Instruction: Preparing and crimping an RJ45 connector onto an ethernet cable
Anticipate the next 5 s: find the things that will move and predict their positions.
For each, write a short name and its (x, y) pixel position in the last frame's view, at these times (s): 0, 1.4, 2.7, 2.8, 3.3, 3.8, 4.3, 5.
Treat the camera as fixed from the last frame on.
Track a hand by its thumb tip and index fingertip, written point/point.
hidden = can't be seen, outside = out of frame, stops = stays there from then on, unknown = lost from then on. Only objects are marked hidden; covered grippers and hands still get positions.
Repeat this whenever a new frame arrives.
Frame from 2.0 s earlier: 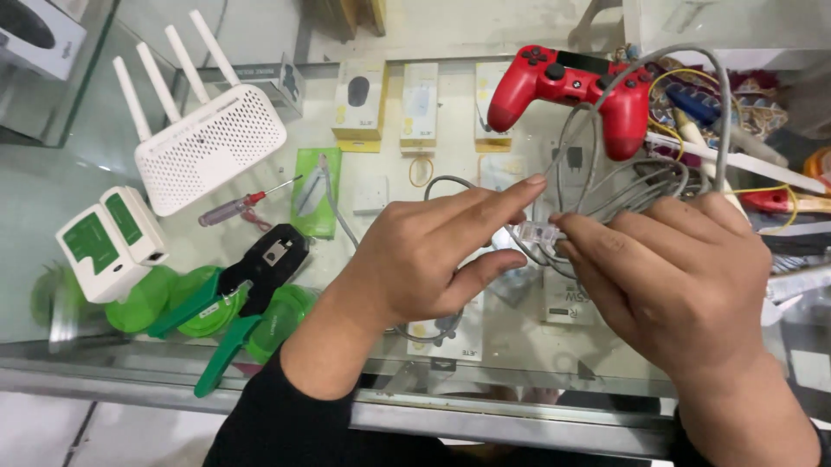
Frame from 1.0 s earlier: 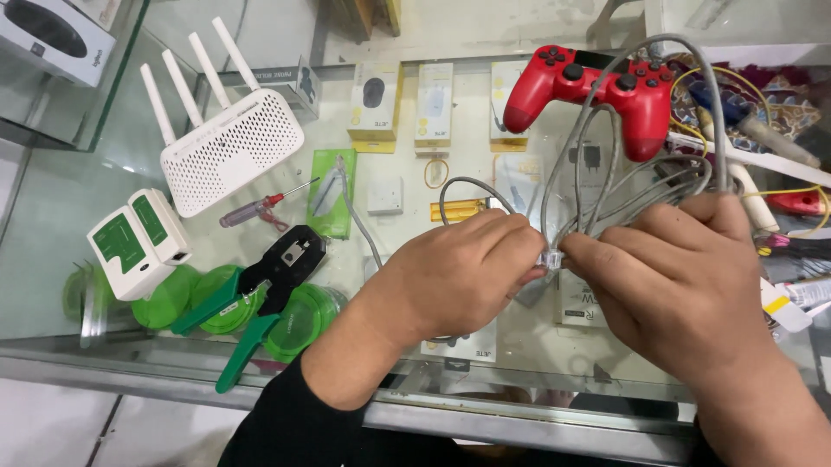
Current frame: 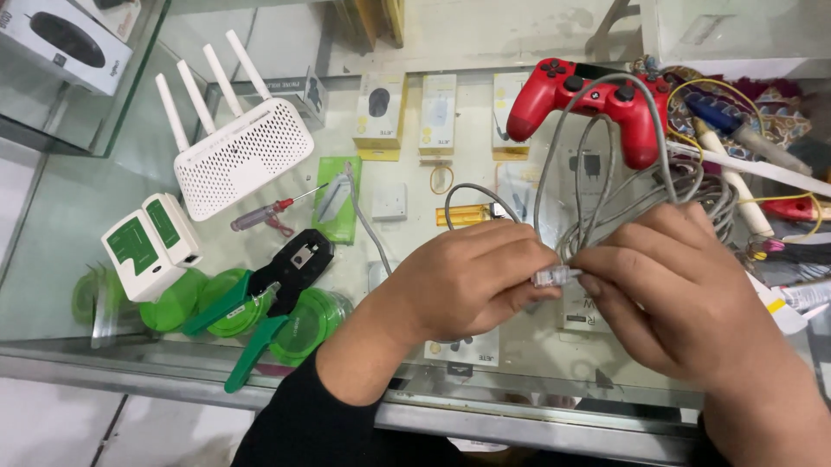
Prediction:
grey ethernet cable: (623, 201) (615, 199) (620, 230) (621, 227) (612, 200) (628, 203) (630, 212) (627, 227)
clear RJ45 connector: (552, 276) (632, 339) (583, 319) (584, 319) (595, 327) (532, 265) (522, 276) (526, 296)
left hand: (557, 293)/(553, 265) (629, 331)/(581, 313) (604, 340)/(568, 304) (605, 336)/(566, 302) (602, 332)/(555, 306) (520, 274)/(492, 261) (511, 280)/(487, 277) (519, 300)/(498, 289)
right hand: (592, 277)/(581, 266) (629, 340)/(602, 287) (606, 308)/(605, 293) (608, 309)/(603, 291) (596, 316)/(588, 290) (554, 255)/(563, 255) (545, 271)/(549, 270) (536, 297)/(544, 291)

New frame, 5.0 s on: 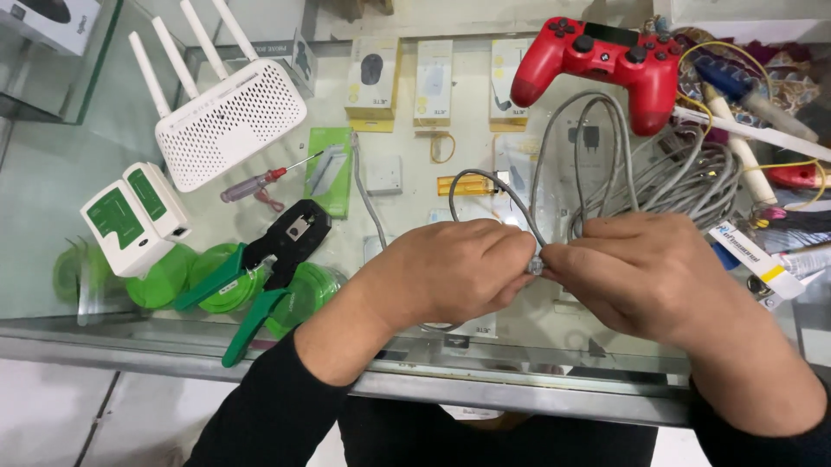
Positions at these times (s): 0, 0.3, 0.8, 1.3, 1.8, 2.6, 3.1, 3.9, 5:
grey ethernet cable: (643, 192) (659, 178) (657, 185) (639, 195) (640, 194) (628, 197) (613, 197) (617, 187) (631, 192)
clear RJ45 connector: (535, 265) (528, 249) (532, 262) (537, 278) (535, 277) (558, 211) (550, 213) (542, 211) (578, 299)
left hand: (527, 270)/(506, 259) (514, 250)/(497, 247) (517, 262)/(501, 260) (523, 280)/(508, 274) (526, 277)/(511, 268) (551, 230)/(572, 206) (542, 233)/(561, 216) (539, 231)/(551, 213) (584, 304)/(592, 276)
right hand: (547, 265)/(555, 259) (561, 269)/(544, 234) (574, 264)/(567, 255) (568, 280)/(567, 269) (557, 276)/(559, 271) (584, 231)/(584, 217) (575, 236)/(574, 215) (568, 237)/(565, 232) (578, 297)/(550, 265)

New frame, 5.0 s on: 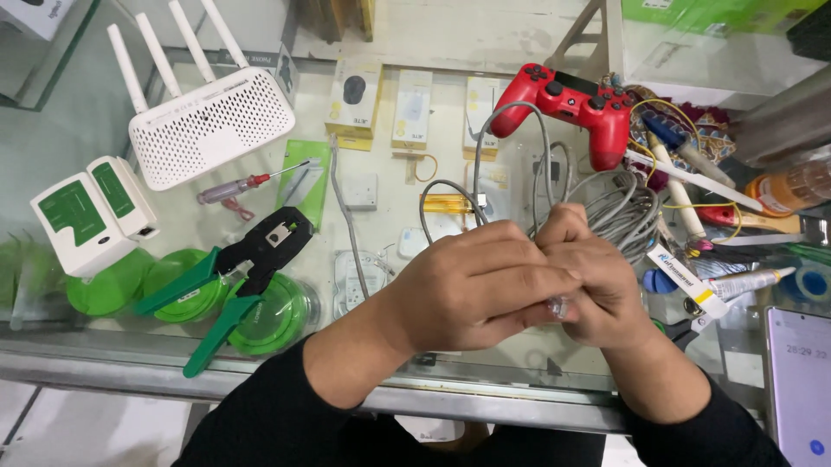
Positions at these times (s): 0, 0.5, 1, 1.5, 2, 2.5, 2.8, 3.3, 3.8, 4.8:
grey ethernet cable: (604, 214) (618, 228) (602, 238) (633, 250) (556, 270) (588, 277) (591, 286) (573, 264) stops
clear RJ45 connector: (557, 307) (504, 245) (476, 250) (471, 259) (572, 172) (677, 153) (636, 174) (595, 185) (587, 188) (592, 181)
left hand: (565, 310)/(573, 284) (502, 283)/(502, 210) (252, 339)/(178, 260) (248, 335)/(187, 260) (307, 205)/(302, 191) (448, 128)/(453, 127) (589, 214)/(590, 217) (566, 213)/(567, 231) (566, 215)/(562, 231) (568, 213)/(567, 226)
right hand: (557, 306)/(529, 278) (523, 256)/(516, 255) (497, 259)/(492, 252) (498, 265)/(503, 259) (595, 206)/(568, 218) (640, 194)/(629, 206) (614, 213)/(613, 223) (579, 219)/(580, 232) (575, 218)/(579, 235) (579, 212)/(586, 234)

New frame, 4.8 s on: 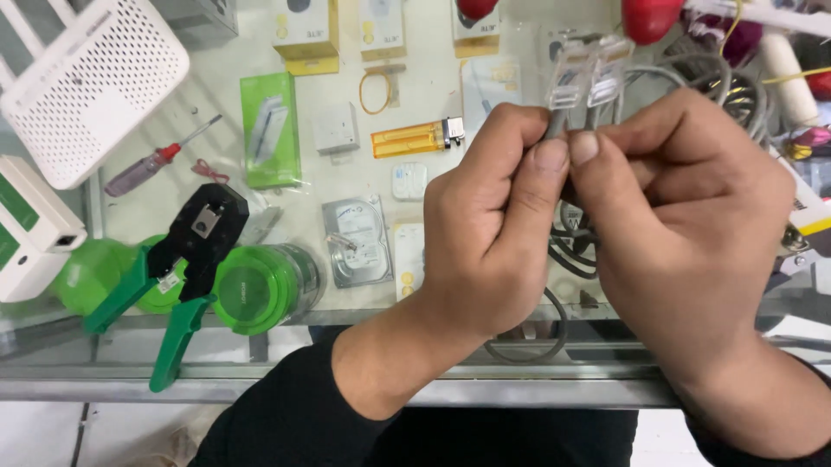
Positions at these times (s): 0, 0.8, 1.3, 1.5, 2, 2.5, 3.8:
grey ethernet cable: (574, 227) (696, 122) (694, 116) (695, 114) (685, 122) stops
clear RJ45 connector: (608, 71) (579, 93) (547, 84) (548, 93) (546, 99) (551, 99) (565, 107)
left hand: (553, 150)/(558, 167) (553, 159)/(549, 197) (531, 147)/(535, 183) (526, 155)/(530, 192) (526, 152)/(533, 187) (528, 153)/(532, 191) (532, 161)/(544, 185)
right hand: (587, 131)/(600, 166) (571, 155)/(582, 195) (550, 148)/(555, 185) (548, 155)/(557, 195) (548, 157)/(554, 189) (553, 153)/(558, 186) (560, 160)/(568, 187)

